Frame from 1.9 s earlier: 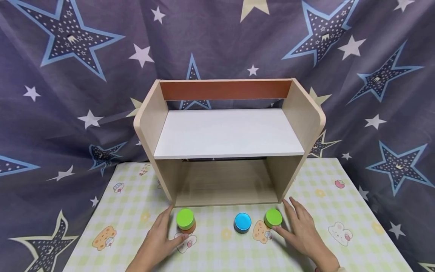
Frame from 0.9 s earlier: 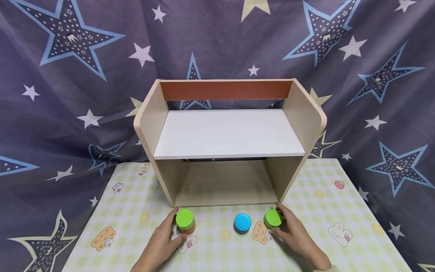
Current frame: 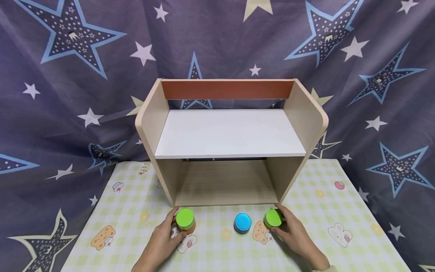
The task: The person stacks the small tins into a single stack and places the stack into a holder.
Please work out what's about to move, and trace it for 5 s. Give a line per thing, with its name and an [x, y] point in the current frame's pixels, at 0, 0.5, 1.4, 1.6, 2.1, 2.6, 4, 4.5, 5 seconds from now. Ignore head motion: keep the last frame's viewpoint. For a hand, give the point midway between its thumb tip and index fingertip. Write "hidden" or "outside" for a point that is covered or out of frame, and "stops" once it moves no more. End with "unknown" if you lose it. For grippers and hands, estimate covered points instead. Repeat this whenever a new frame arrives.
green tin with green lid: [273, 218] [271, 218] [261, 219] [257, 218] [249, 216] [242, 217] [218, 209] [211, 209] [202, 211]
right hand: [267, 214] [265, 213] [254, 213] [251, 213] [243, 211] [235, 212] [211, 205] [203, 205] [195, 207]

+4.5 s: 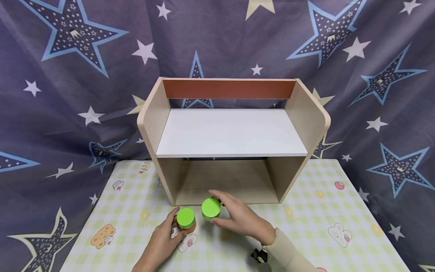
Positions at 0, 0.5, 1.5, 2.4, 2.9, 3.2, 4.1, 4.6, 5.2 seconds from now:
green tin with green lid: [211, 209] [203, 210] [186, 215] stops
right hand: [204, 205] [196, 206] [180, 209] [177, 209] [177, 209] [177, 209] [203, 204] [219, 204] [231, 207]

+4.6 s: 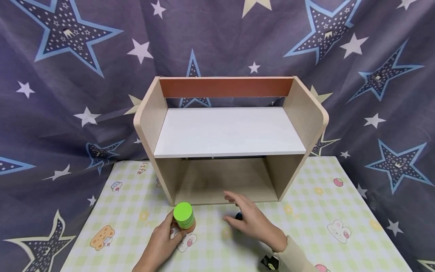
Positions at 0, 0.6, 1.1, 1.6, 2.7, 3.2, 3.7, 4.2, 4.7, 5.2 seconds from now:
right hand: [218, 204] [230, 206] [232, 209] [232, 214] [235, 216] [235, 216] [235, 215] [233, 213] [231, 211] [228, 210]

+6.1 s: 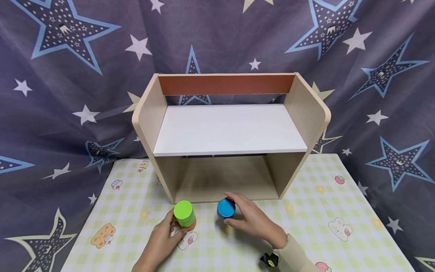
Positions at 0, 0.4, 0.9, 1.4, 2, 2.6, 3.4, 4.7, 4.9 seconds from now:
dark tin with blue lid: [226, 209] [221, 206] [214, 205] [203, 204] [193, 205] [184, 207] stops
right hand: [218, 205] [213, 203] [206, 201] [195, 200] [185, 201] [176, 203] [174, 201] [183, 201] [186, 202]

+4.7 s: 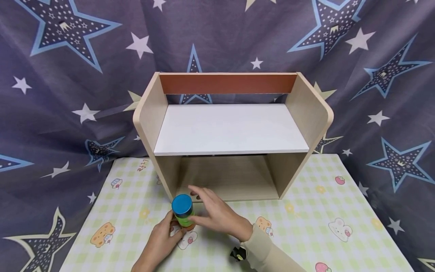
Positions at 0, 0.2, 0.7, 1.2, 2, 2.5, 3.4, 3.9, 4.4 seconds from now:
orange tin with green lid: [186, 227] [186, 226] [187, 226] [187, 226] [187, 226] [186, 226] [187, 226] [189, 225] [196, 225]
green tin with green lid: [184, 220] [184, 220] [184, 220] [184, 220] [184, 220] [185, 219] [184, 219] [187, 218] [196, 218]
dark tin with blue lid: [182, 206] [182, 206] [182, 206] [182, 206] [182, 206] [182, 206] [182, 206] [184, 206] [194, 205]
left hand: [180, 217] [180, 217] [179, 217] [179, 217] [179, 217] [180, 217] [179, 216] [181, 216] [190, 215]
right hand: [184, 201] [186, 202] [189, 207] [187, 211] [184, 212] [183, 212] [182, 214] [183, 215] [192, 214]

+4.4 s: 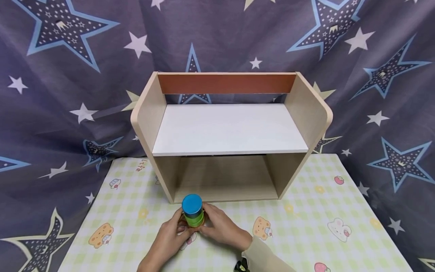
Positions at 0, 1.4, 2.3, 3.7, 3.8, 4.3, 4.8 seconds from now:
orange tin with green lid: [195, 226] [220, 225] [228, 224] [234, 214] [234, 214] [233, 212] [235, 207]
green tin with green lid: [194, 219] [221, 218] [229, 217] [235, 207] [235, 206] [234, 203] [235, 199]
dark tin with blue lid: [192, 206] [221, 205] [230, 203] [237, 191] [237, 191] [236, 187] [237, 182]
left hand: [189, 216] [212, 214] [220, 211] [226, 202] [225, 201] [224, 199] [226, 196]
right hand: [190, 214] [215, 215] [223, 214] [230, 204] [230, 203] [229, 201] [232, 198]

